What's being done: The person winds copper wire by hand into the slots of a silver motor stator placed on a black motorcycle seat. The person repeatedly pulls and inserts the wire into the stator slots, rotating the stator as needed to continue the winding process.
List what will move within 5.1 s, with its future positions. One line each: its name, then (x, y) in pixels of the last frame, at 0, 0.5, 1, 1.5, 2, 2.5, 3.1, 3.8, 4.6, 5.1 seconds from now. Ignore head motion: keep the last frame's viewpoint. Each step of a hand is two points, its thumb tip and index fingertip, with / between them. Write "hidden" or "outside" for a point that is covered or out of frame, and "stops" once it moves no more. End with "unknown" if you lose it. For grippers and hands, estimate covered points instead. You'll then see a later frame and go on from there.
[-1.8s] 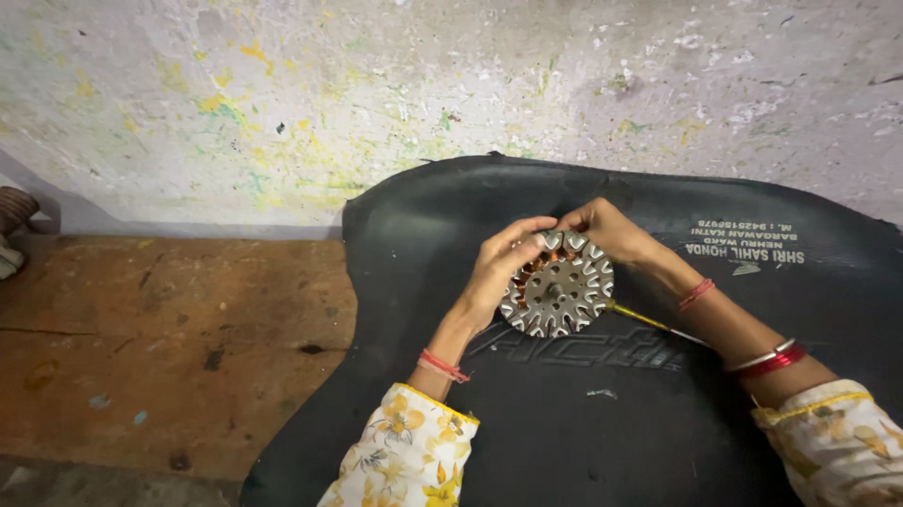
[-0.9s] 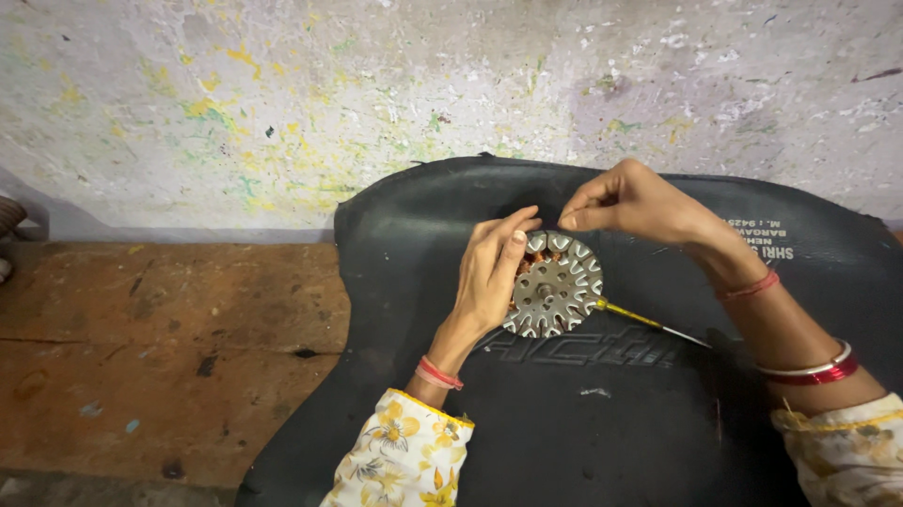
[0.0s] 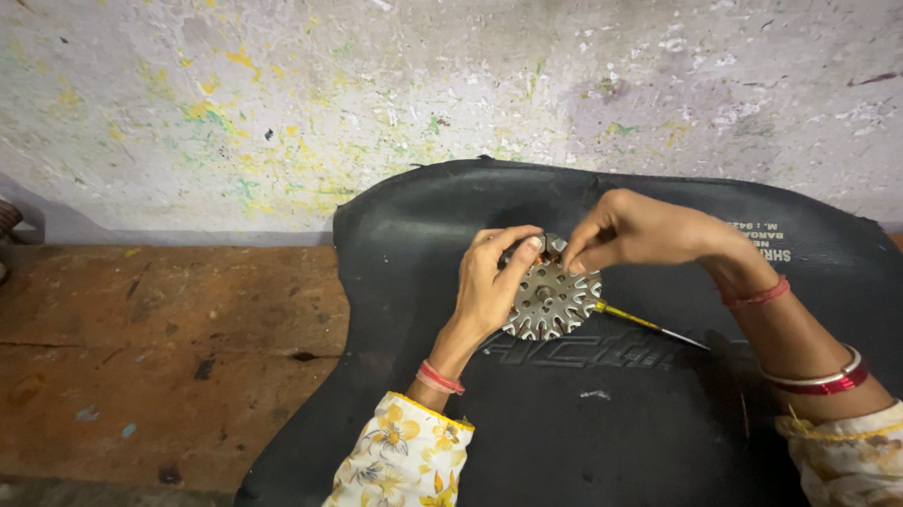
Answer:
thin copper wire: (567, 270) (586, 304) (596, 233) (592, 226) (570, 221) (554, 233) (562, 238) (570, 283) (561, 234) (554, 227)
left hand: (534, 243)/(535, 230) (556, 275)/(539, 241) (553, 271)/(539, 240) (553, 268)/(541, 240) (550, 266)/(540, 240) (528, 243)/(546, 237) (525, 238)/(536, 232) (546, 254)/(537, 229) (553, 267)/(547, 237) (528, 239)/(534, 227)
right hand: (578, 273)/(559, 265) (595, 310)/(575, 307) (608, 234)/(602, 225) (604, 223)/(599, 217) (578, 216)/(575, 210) (555, 244)/(552, 243) (574, 238)/(565, 231) (581, 286)/(565, 280) (571, 234)/(562, 231) (562, 223)/(563, 230)

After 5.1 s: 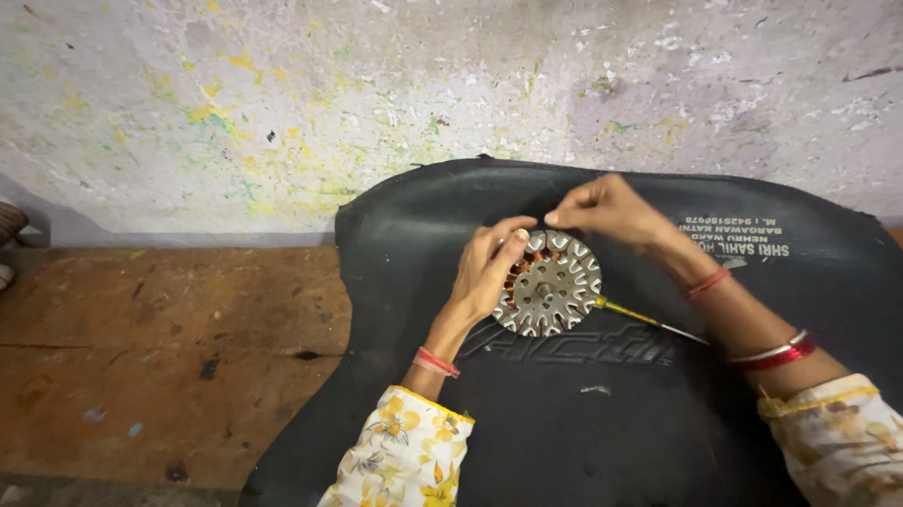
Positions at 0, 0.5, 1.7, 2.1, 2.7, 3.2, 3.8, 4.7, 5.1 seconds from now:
thin copper wire: (547, 224) (561, 259) (560, 228) (574, 204) (551, 228) (550, 225) (559, 246) (561, 268) (579, 293)
left hand: (521, 235)/(527, 224) (509, 232)/(528, 237) (550, 266)/(539, 239) (549, 266)/(540, 237) (510, 226)/(543, 224) (513, 229)/(542, 232) (521, 235)/(530, 220) (527, 240)/(530, 227) (549, 270)/(534, 238)
right hand: (555, 220)/(556, 226) (571, 261)/(557, 255) (564, 226)/(563, 227) (580, 202)/(581, 202) (561, 227)/(556, 224) (558, 221)/(558, 220) (569, 249)/(556, 241) (575, 273)/(555, 266) (589, 296)/(579, 293)

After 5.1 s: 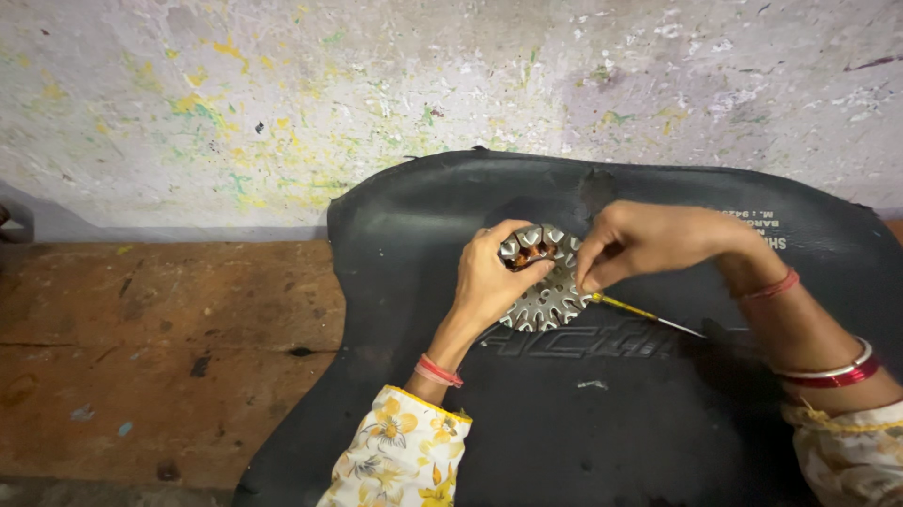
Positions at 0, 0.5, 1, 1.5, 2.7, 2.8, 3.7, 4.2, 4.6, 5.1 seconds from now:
thin copper wire: (580, 289) (583, 231) (568, 222) (571, 217) (697, 360) (722, 395) (701, 393) (720, 405) (702, 380) (679, 360)
left hand: (549, 265)/(533, 232) (550, 262)/(536, 235) (550, 260)/(539, 235) (550, 258)/(537, 234) (536, 227)/(522, 258) (534, 230)/(540, 251) (621, 327)/(623, 268) (672, 349)/(664, 341) (679, 366)/(670, 354) (663, 350)/(655, 334)
right hand: (591, 291)/(579, 289) (589, 232)/(584, 228) (576, 220)/(575, 221) (576, 213)/(576, 216) (725, 366)/(709, 365) (750, 391)/(738, 395) (720, 399)/(717, 400) (816, 428)/(807, 428) (854, 389)/(843, 376) (876, 217)/(876, 177)

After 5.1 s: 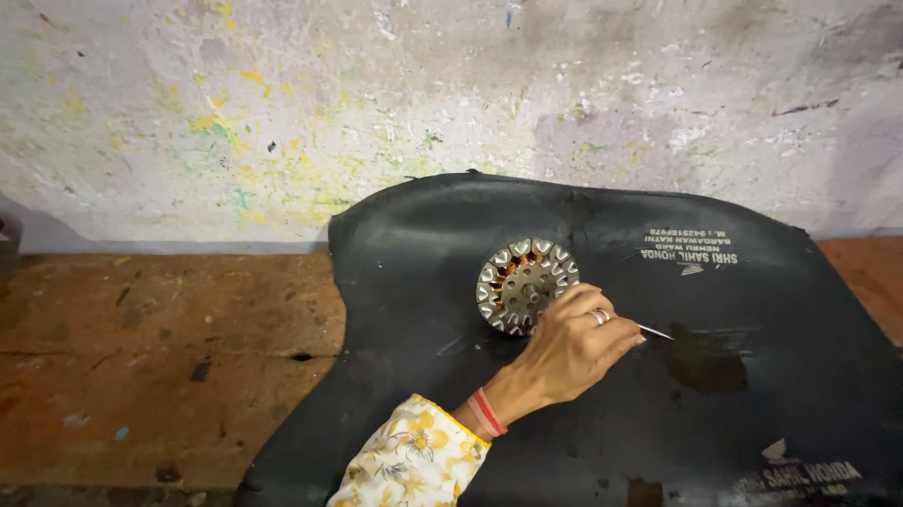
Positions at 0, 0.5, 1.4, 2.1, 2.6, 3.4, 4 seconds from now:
thin copper wire: (653, 353) (577, 303) (546, 222) (593, 244) (596, 264) (558, 197) (551, 207)
left hand: (640, 343)/(633, 329) (669, 382)/(645, 372) (556, 278)/(550, 226) (527, 258)/(526, 226) (532, 256)/(527, 237) (490, 196)/(549, 225) (510, 211)/(542, 245)
right hand: (813, 229)/(813, 196) (611, 317)/(556, 292) (555, 209)/(545, 218) (600, 236)/(597, 255) (603, 263)/(601, 260) (564, 193)/(568, 190) (560, 204)/(562, 199)

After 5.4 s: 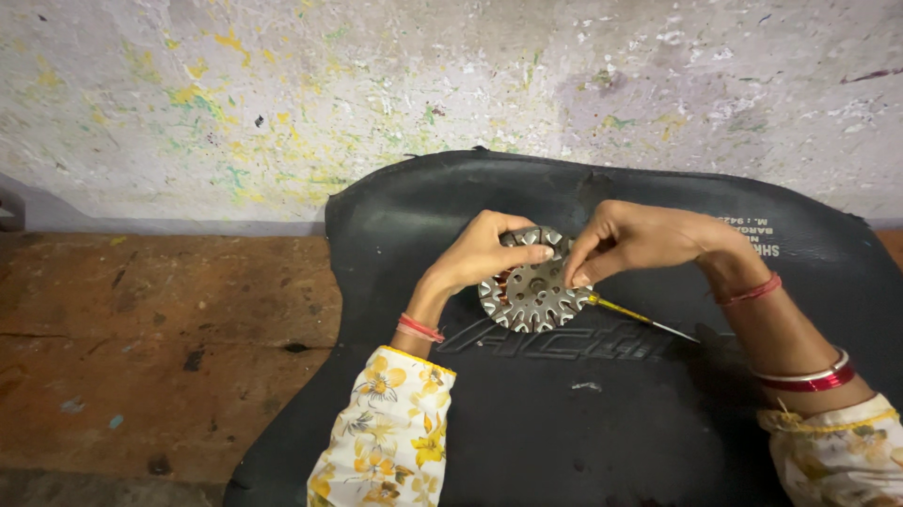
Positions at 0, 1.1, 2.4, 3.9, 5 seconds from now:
thin copper wire: (569, 283) (588, 228) (570, 209) (577, 313) (555, 225)
left hand: (545, 255)/(543, 252) (555, 254)/(535, 242) (528, 204)/(539, 217) (552, 265)/(553, 238) (553, 257)/(556, 223)
right hand: (581, 287)/(564, 284) (596, 231)/(589, 225) (576, 205)/(576, 208) (585, 314)/(576, 316) (557, 229)/(552, 239)

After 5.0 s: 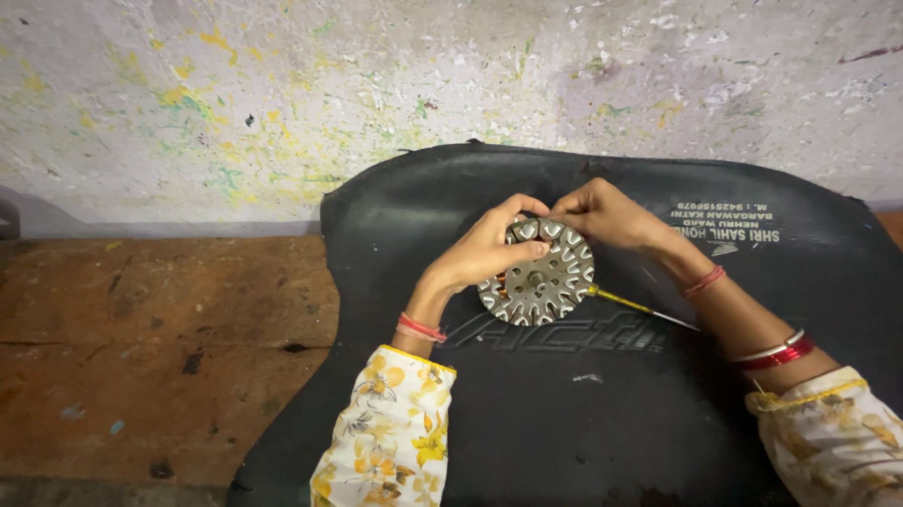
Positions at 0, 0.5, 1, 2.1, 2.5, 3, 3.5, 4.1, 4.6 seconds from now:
thin copper wire: (550, 217) (549, 215) (548, 211) (547, 215) (551, 189) (545, 219) (547, 227) (552, 250) (573, 288)
left hand: (548, 249)/(551, 216) (529, 202)/(547, 220) (525, 193)/(533, 198) (524, 206)/(545, 213) (526, 201)/(544, 204) (513, 195)/(521, 220) (518, 203)/(511, 244) (524, 210)/(514, 227) (544, 250)/(543, 242)
right hand: (553, 221)/(548, 231) (546, 225)/(542, 232) (556, 205)/(552, 211) (555, 216)/(550, 220) (562, 181)/(558, 188) (554, 217)/(547, 213) (558, 228)/(548, 220) (557, 253)/(545, 247) (579, 291)/(570, 294)

